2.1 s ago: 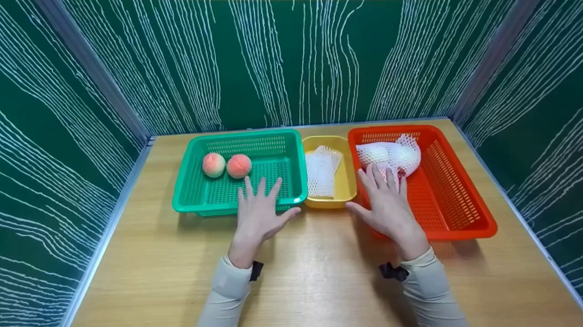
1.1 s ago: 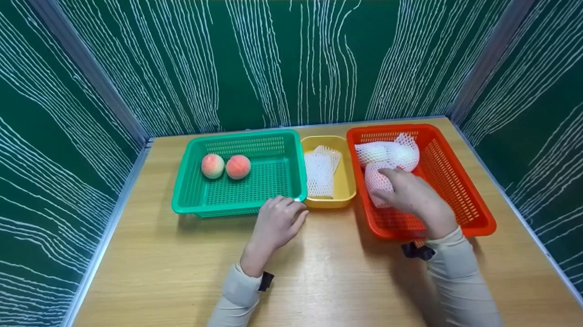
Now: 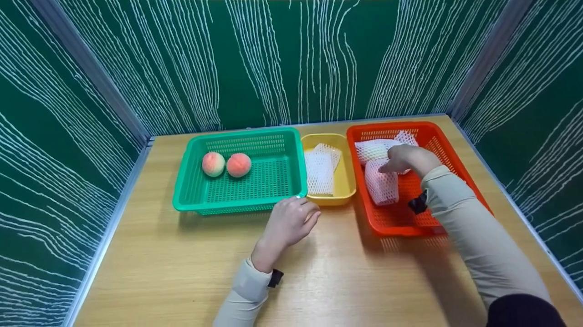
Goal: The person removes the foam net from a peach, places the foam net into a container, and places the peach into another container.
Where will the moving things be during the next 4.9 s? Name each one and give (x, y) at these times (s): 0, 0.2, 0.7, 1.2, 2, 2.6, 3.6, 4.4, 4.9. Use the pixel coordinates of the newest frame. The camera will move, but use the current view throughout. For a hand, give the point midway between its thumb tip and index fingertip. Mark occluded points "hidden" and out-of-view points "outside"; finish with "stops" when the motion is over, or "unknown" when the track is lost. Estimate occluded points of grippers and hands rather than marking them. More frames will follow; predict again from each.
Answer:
pink peach: (380, 176) (380, 176) (380, 176) (378, 176) (375, 167) (360, 166) (315, 231) stops
white foam net: (382, 183) (382, 183) (382, 183) (379, 182) (380, 174) (360, 171) (316, 235) (312, 236) (311, 233)
left hand: (330, 210) (329, 212) (326, 215) (327, 217) (324, 214) (318, 222) (308, 216) stops
right hand: (395, 164) (391, 166) (389, 170) (384, 176) (384, 166) (370, 166) (326, 230) (321, 232) (325, 225)

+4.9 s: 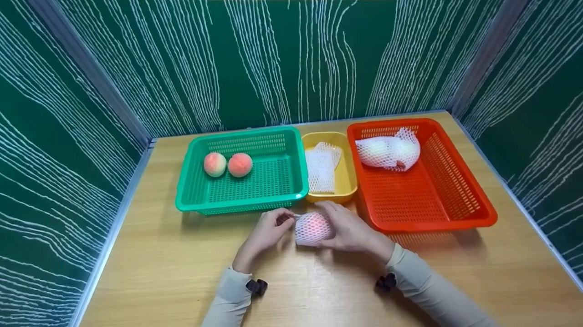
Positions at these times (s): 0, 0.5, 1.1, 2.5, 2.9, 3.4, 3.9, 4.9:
pink peach: (315, 227) (315, 227) (319, 219) (326, 207) (321, 205) (318, 205) (314, 206) (301, 202)
white foam net: (313, 229) (314, 229) (317, 220) (323, 210) (326, 207) (324, 209) (325, 208) (340, 206)
left hand: (306, 217) (307, 218) (309, 217) (332, 205) (327, 205) (325, 206) (321, 205) (313, 199)
right hand: (327, 222) (326, 227) (329, 219) (336, 208) (345, 203) (354, 203) (357, 202) (374, 203)

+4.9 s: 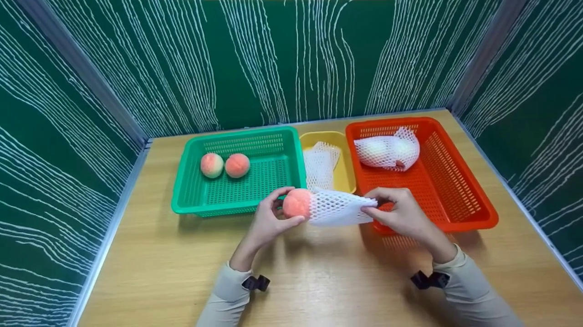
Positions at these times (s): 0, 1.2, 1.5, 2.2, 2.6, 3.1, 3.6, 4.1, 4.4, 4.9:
pink peach: (299, 204) (290, 196) (291, 194) (285, 192) (283, 193) (287, 194) (292, 194) stops
white foam net: (339, 208) (348, 169) (342, 161) (325, 156) (324, 157) (322, 162) stops
left hand: (311, 201) (302, 191) (303, 188) (298, 187) (298, 186) (301, 190) (306, 189) stops
right hand: (373, 205) (373, 180) (365, 176) (341, 173) (339, 173) (330, 178) (319, 180) (319, 191) (318, 197) (323, 196)

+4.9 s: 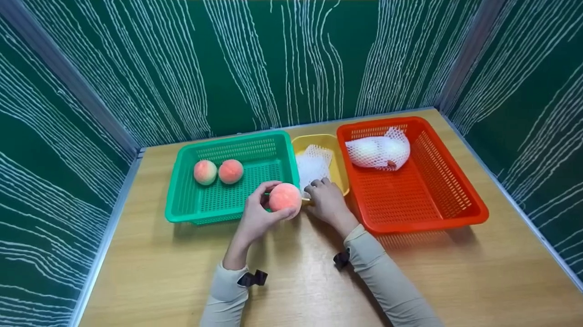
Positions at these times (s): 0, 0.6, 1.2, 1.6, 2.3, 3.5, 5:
pink peach: (285, 199) (275, 194) (230, 167) (214, 157) (211, 149) (213, 154) (212, 154)
left hand: (300, 195) (290, 187) (246, 160) (228, 149) (222, 142) (227, 147) (273, 188)
right hand: (317, 198) (320, 197) (325, 199) (325, 201) (323, 205) stops

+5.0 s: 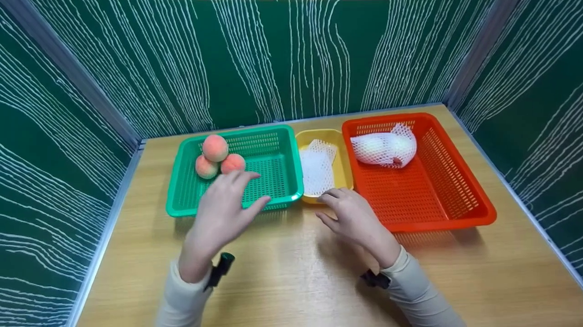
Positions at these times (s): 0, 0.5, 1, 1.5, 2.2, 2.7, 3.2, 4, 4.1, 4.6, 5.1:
left hand: (277, 185) (296, 202) (313, 215) (320, 220) (322, 222) (322, 225) (325, 226) stops
right hand: (328, 207) (334, 212) (354, 194) (371, 151) (375, 142) (377, 144) (379, 146) (379, 146) (380, 145) (384, 145) (392, 147)

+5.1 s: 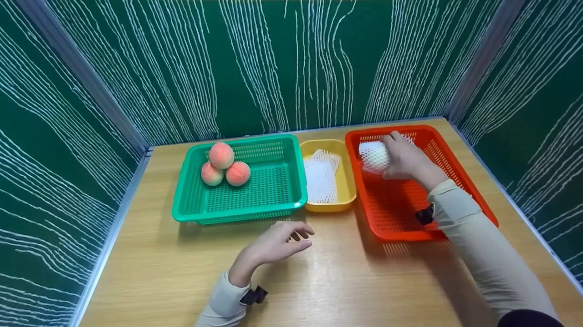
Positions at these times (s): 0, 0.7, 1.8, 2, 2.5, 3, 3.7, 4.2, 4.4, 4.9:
pale peach wrapped in white foam net: (377, 156) (372, 163) (348, 193) (343, 202) (325, 227) (318, 238) (317, 242) (319, 238) (320, 236) (322, 232)
left hand: (325, 236) (348, 226) (350, 228) (337, 225) (311, 228) (306, 230) (304, 231) (305, 234) stops
right hand: (394, 157) (388, 164) (360, 193) (354, 202) (339, 225) (333, 237) (332, 240) (334, 235) (335, 233) (336, 231)

